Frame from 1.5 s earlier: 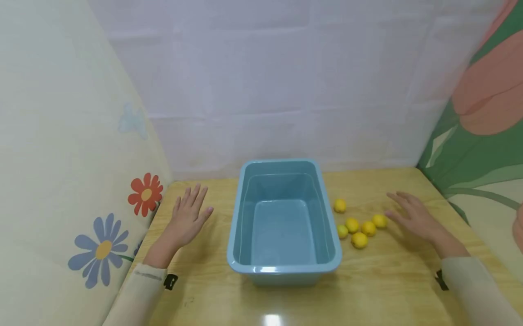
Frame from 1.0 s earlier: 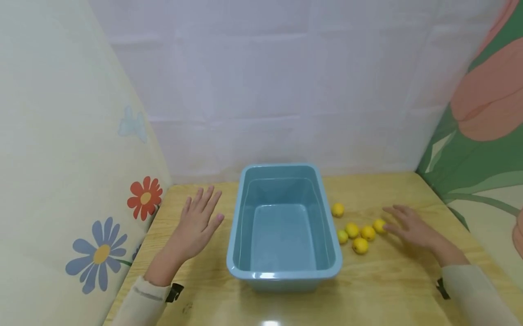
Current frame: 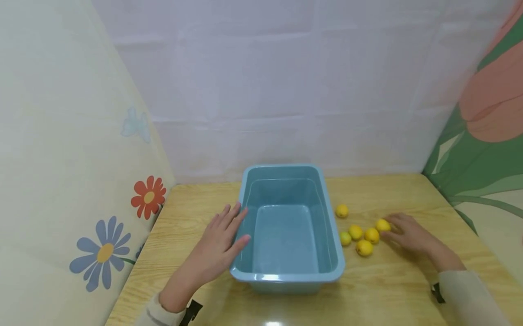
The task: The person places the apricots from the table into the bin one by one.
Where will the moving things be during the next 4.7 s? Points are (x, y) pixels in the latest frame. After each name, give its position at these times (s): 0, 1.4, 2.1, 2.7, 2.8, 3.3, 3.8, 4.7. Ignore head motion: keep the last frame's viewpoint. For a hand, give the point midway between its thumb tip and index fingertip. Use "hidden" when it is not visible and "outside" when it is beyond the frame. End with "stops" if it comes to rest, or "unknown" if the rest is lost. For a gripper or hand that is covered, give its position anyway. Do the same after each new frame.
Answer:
yellow apricot: (382, 226) (354, 208) (322, 201) (305, 222) (291, 266) stops
left hand: (239, 222) (252, 225) stops
right hand: (372, 226) (346, 210) (312, 203) (295, 210) (295, 211) (309, 213) (340, 216) (362, 230)

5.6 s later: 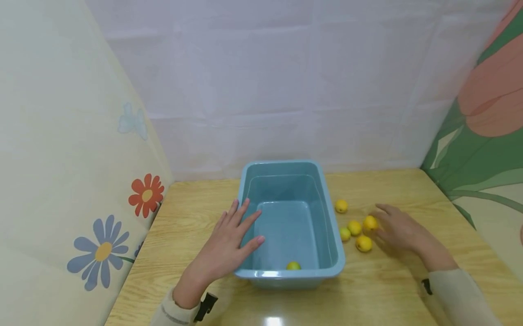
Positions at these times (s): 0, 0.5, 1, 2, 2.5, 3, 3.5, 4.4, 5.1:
yellow apricot: (370, 224) (365, 210) (354, 207) (309, 222) hidden hidden hidden hidden hidden
right hand: (364, 223) (355, 211) (345, 209) (301, 222) (298, 222) (325, 207) (338, 202) (332, 204) (331, 203)

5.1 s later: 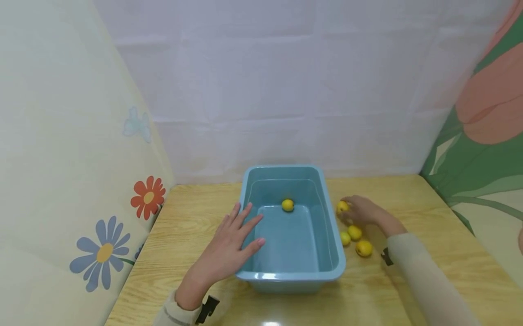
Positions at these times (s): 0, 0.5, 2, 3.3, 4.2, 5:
yellow apricot: (343, 207) (348, 196) (341, 180) (311, 268) stops
right hand: (332, 207) (337, 197) (328, 185) (301, 193) (342, 197) (348, 223)

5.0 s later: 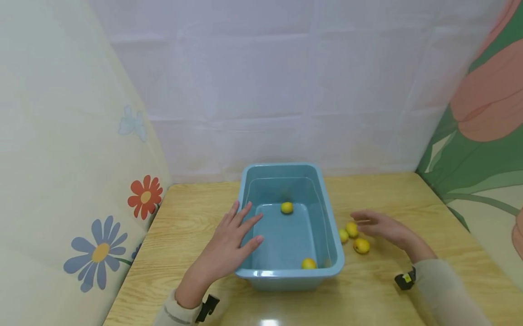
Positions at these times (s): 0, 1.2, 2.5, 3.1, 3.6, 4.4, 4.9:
yellow apricot: (352, 230) (355, 218) (322, 186) (263, 258) stops
right hand: (345, 221) (345, 217) (312, 190) (302, 188) (321, 186) (345, 224) (352, 242)

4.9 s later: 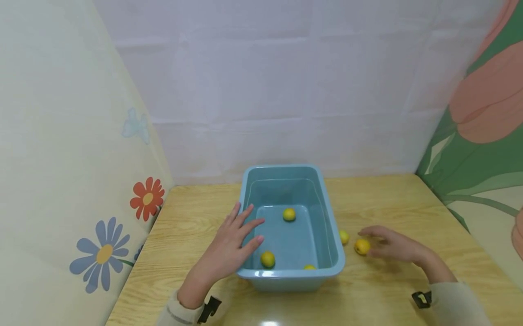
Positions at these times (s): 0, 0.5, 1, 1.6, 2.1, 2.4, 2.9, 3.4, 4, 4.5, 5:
yellow apricot: (362, 246) (363, 246) (360, 245) (359, 231) (362, 209) (356, 197) (332, 193) (311, 224) (310, 263) stops
right hand: (354, 243) (354, 247) (352, 247) (351, 230) (352, 209) (347, 201) (324, 196) (309, 195) (328, 197) (344, 211) (338, 228)

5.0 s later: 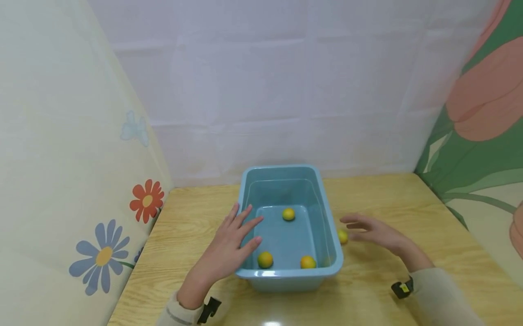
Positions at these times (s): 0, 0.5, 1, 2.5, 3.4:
yellow apricot: (342, 237) (343, 236) (343, 237) (336, 187) (302, 200)
right hand: (337, 228) (334, 233) (333, 238) (324, 193) (292, 204)

